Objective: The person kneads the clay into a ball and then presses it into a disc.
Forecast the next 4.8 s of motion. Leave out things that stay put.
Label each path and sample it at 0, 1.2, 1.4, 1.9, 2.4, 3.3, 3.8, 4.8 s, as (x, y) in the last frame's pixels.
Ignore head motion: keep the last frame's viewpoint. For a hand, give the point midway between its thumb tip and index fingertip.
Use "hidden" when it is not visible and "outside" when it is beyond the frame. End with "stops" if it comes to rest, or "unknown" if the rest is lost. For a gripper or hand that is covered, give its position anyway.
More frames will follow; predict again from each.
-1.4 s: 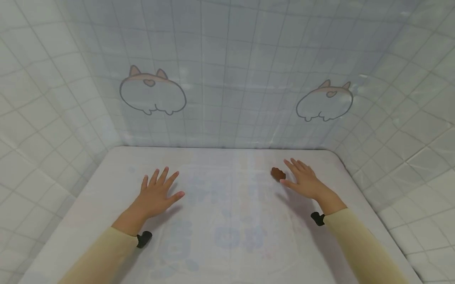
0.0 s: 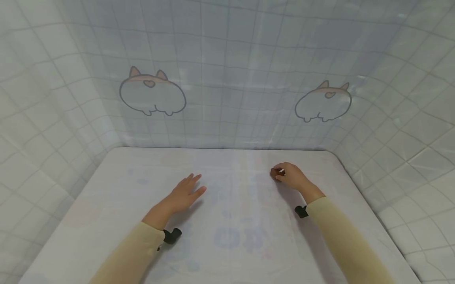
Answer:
brown clay lump: (277, 174) (253, 172) (251, 171) (241, 176) (231, 182) (226, 191) (229, 195) (229, 198)
left hand: (195, 181) (212, 172) (213, 170) (217, 165) (214, 165) (213, 166) (214, 167) (219, 160)
right hand: (270, 174) (248, 172) (245, 172) (235, 176) (227, 182) (222, 181) (235, 161) (230, 172)

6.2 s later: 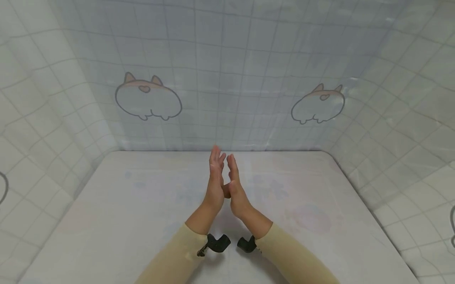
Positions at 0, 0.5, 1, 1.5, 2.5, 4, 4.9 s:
brown clay lump: (227, 191) (230, 188) (233, 187) (230, 187) (235, 192) (231, 187) (237, 188)
left hand: (207, 154) (212, 150) (219, 159) (208, 156) (221, 163) (216, 155) (225, 167)
right hand: (226, 168) (236, 165) (237, 153) (232, 159) (241, 163) (232, 167) (238, 153)

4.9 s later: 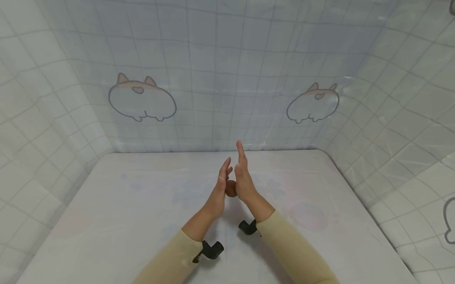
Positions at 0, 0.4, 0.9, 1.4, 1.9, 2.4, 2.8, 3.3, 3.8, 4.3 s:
brown clay lump: (231, 189) (226, 188) (222, 188) (226, 189) (231, 189) (227, 189) (226, 189) (229, 190) (232, 192) (226, 193)
left hand: (219, 167) (210, 161) (205, 152) (214, 160) (219, 167) (213, 162) (209, 154) (215, 160) (218, 165) (209, 159)
right hand: (231, 153) (223, 161) unknown

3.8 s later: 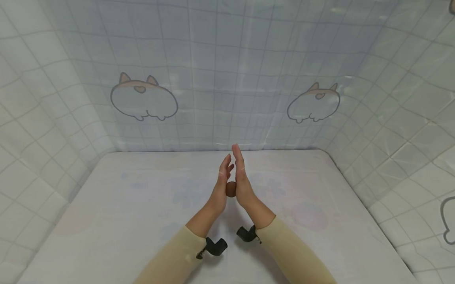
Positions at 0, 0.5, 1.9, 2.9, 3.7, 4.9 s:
left hand: (218, 163) (209, 157) (213, 163) (216, 157) (214, 161) (221, 165)

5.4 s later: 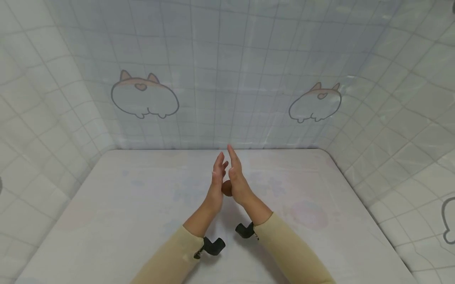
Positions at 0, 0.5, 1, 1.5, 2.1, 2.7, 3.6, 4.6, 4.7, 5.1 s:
left hand: (211, 161) (203, 151) (209, 154) (216, 161) (213, 164) (203, 153) (210, 157) (206, 159) (205, 157) (203, 154)
right hand: (224, 157) (220, 165) (222, 166) (230, 158) (228, 153) (219, 161) (225, 159) (222, 158) (220, 160) (218, 167)

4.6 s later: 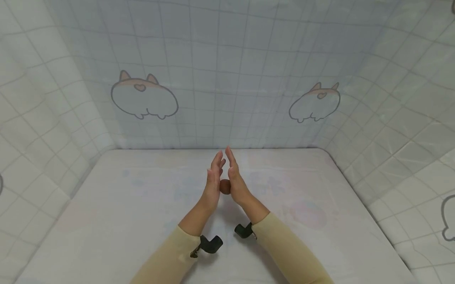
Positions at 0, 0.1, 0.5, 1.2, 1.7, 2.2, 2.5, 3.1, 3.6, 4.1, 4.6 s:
left hand: (208, 159) (207, 158) (205, 154) (213, 160) (219, 166) (209, 160) (203, 155) (200, 154) (215, 163) (217, 165) (204, 155)
right hand: (224, 158) (222, 160) (220, 167) (230, 166) (233, 159) (226, 162) (221, 167) (221, 171) (229, 162) (227, 157) (223, 164)

